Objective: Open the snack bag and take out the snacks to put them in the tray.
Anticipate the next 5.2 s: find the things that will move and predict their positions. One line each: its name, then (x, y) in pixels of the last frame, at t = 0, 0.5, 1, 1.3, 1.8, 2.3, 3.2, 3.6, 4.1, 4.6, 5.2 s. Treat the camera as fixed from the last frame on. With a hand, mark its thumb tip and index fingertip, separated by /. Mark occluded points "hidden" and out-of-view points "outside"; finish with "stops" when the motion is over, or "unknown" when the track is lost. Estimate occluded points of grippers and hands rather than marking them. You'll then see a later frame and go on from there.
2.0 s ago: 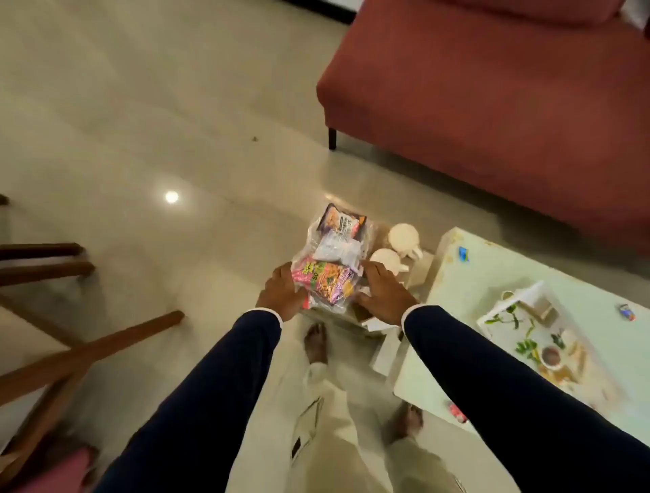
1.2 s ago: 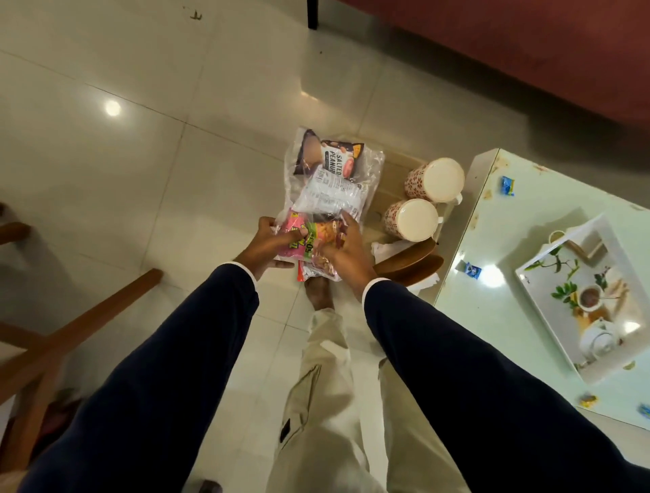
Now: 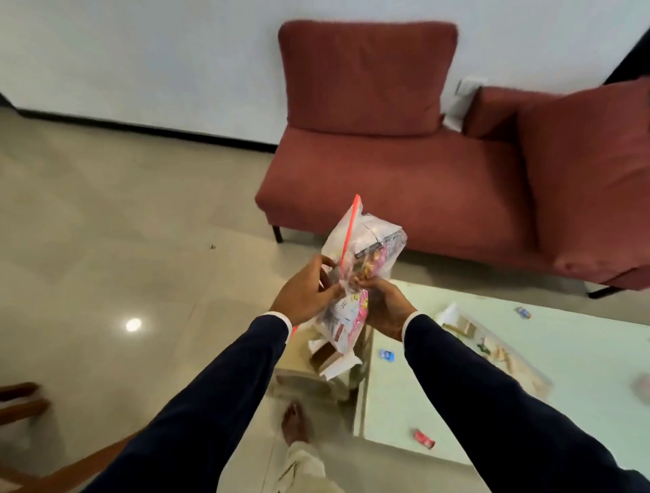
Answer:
clear zip bag with red seal: (357, 269) (512, 352) (489, 340) (478, 341) (561, 348) (628, 362) (629, 358) (629, 360) (632, 352) (637, 362) (643, 365)
pink snack packet: hidden (520, 342) (509, 345) (482, 369) hidden hidden hidden hidden hidden hidden hidden
left hand: (345, 288)/(335, 270) (473, 299)/(470, 305) (513, 300)/(514, 301) (484, 279)/(482, 268) (542, 275)/(533, 289) (606, 309)/(601, 311) (621, 299)/(604, 302) (609, 300)/(612, 303) (613, 293)/(613, 303) (613, 301)/(625, 310) (623, 305)/(619, 316)
right hand: (356, 285)/(348, 281) (555, 369)/(542, 357) (547, 304)/(552, 255) (510, 293)/(513, 295) (552, 308)/(558, 301) (623, 315)/(609, 307) (634, 306)/(616, 298) (630, 308)/(615, 303) (636, 307)/(618, 298) (630, 305)/(623, 310) (628, 313)/(630, 320)

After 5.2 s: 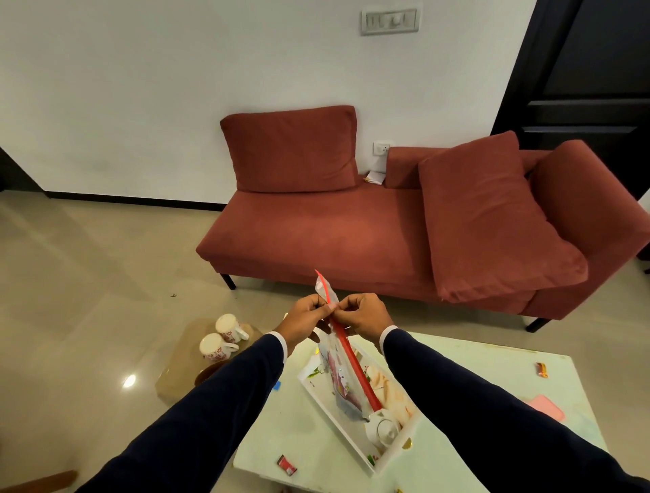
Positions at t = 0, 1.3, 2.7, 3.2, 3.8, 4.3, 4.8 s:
clear zip bag with red seal: (342, 354) (288, 298) (243, 248) (287, 274) (277, 276) (248, 262) (266, 266)
pink snack packet: hidden hidden (182, 219) (219, 234) (255, 248) (295, 244) (344, 291)
pink snack packet: hidden (288, 320) hidden (245, 286) (255, 301) (230, 286) (248, 294)
maroon and yellow snack packet: hidden hidden hidden hidden (227, 279) (197, 264) (214, 266)
dark salted peanuts packet: hidden hidden hidden (237, 317) (240, 326) (220, 309) (236, 319)
left hand: (331, 306)/(328, 315) (233, 272)/(236, 271) unknown
right hand: (330, 311)/(333, 317) (291, 258)/(283, 266) (247, 207)/(235, 204) unknown

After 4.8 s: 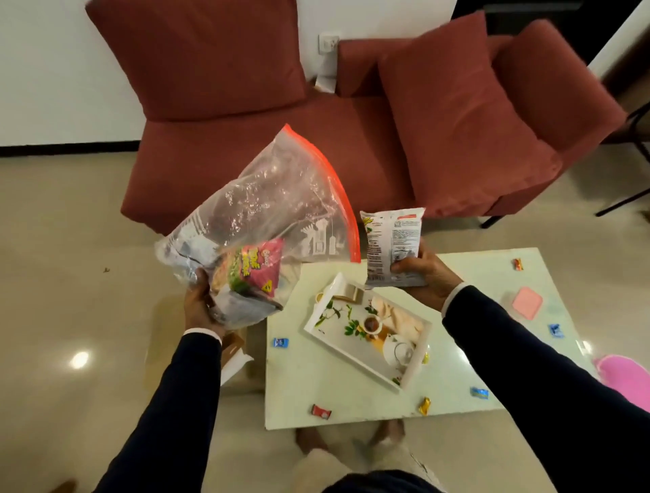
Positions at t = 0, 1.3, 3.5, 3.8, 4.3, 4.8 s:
clear zip bag with red seal: (264, 229) (265, 289) (321, 311) (296, 296) (263, 297) (250, 305)
pink snack packet: (393, 247) (320, 319) stops
pink snack packet: (251, 269) (253, 323) (324, 300) (356, 263) (353, 287) (334, 291)
maroon and yellow snack packet: (193, 244) (212, 314) (266, 306) (242, 306) (213, 310) (202, 323)
dark salted peanuts packet: (247, 303) (254, 352) (298, 357) (286, 348) (260, 345) (251, 356)
left hand: (203, 269)/(227, 265) (221, 329)/(240, 324) (267, 324)/(275, 317) (249, 319)/(252, 318) (226, 323)/(230, 322) (214, 335)/(222, 331)
right hand: (387, 276)/(386, 240) (316, 330)/(327, 310) (363, 304)/(350, 300) (357, 289)/(364, 278) (366, 284)/(363, 275) (338, 279)/(324, 270)

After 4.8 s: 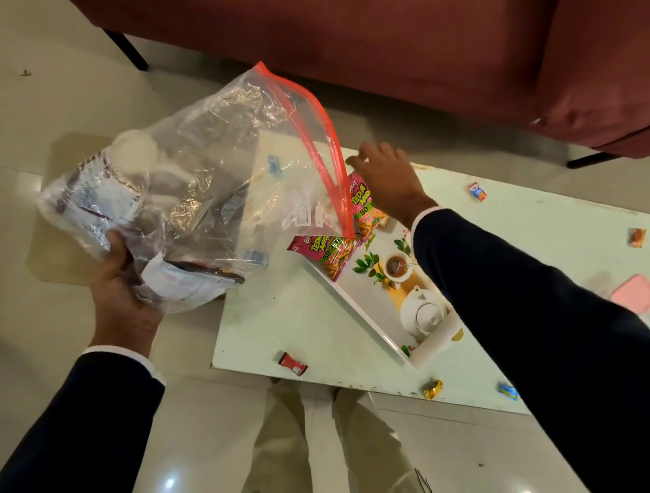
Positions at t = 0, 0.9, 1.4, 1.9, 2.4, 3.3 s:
clear zip bag with red seal: (208, 188) (303, 247) (358, 308) (323, 281) (254, 208) (236, 212)
maroon and yellow snack packet: (99, 199) (205, 205) (307, 257) (356, 276) (436, 237) (346, 261)
dark salted peanuts packet: (195, 278) (251, 311) (305, 361) (287, 348) (220, 287) (206, 295)
left hand: (119, 229)/(147, 221) (200, 234)/(215, 230) (281, 271)/(308, 288) (248, 284)/(259, 280) (167, 234)/(185, 229) (150, 249)/(175, 241)
right hand: (374, 184)/(354, 161) (387, 232)/(367, 206) (326, 275)/(319, 254) (392, 252)/(364, 244) (423, 257)/(418, 236) (340, 279)/(362, 236)

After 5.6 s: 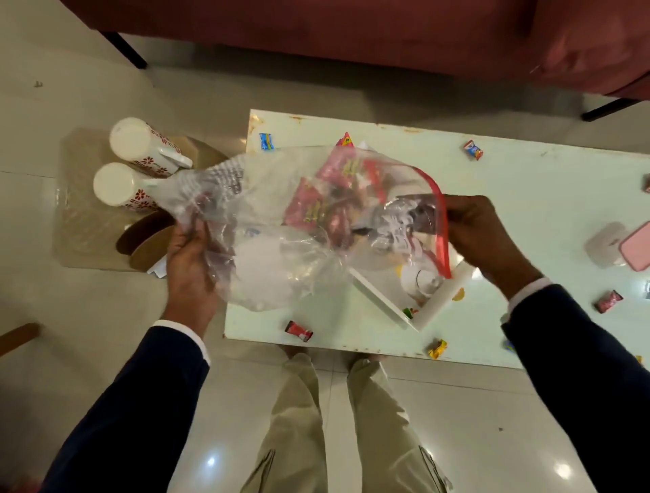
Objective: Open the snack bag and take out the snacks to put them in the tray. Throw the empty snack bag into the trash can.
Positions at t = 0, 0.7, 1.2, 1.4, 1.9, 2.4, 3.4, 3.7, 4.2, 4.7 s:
clear zip bag with red seal: (305, 224) (234, 256) (241, 259) (263, 267) (304, 348) (600, 459) outside outside outside outside
dark salted peanuts packet: (401, 219) (377, 190) stops
left hand: (212, 225)/(214, 202) (152, 243)/(159, 230) (153, 237)/(178, 222) (182, 237)/(217, 229) (304, 372)/(291, 279) outside outside outside outside outside
right hand: (415, 228)/(408, 210) (385, 175)/(388, 159) (376, 207)/(403, 192) (342, 260)/(354, 234) (334, 350)/(324, 312) outside outside outside outside outside

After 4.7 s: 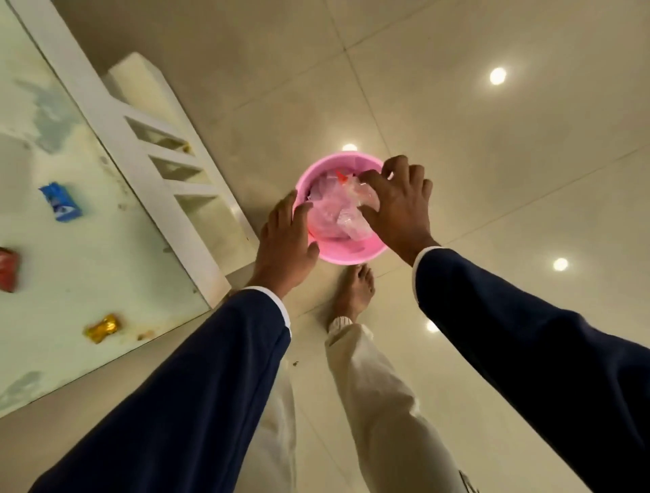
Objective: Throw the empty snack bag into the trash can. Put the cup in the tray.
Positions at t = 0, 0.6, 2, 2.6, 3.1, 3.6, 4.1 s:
right hand: (367, 210)/(367, 181) (354, 233)/(350, 188) unknown

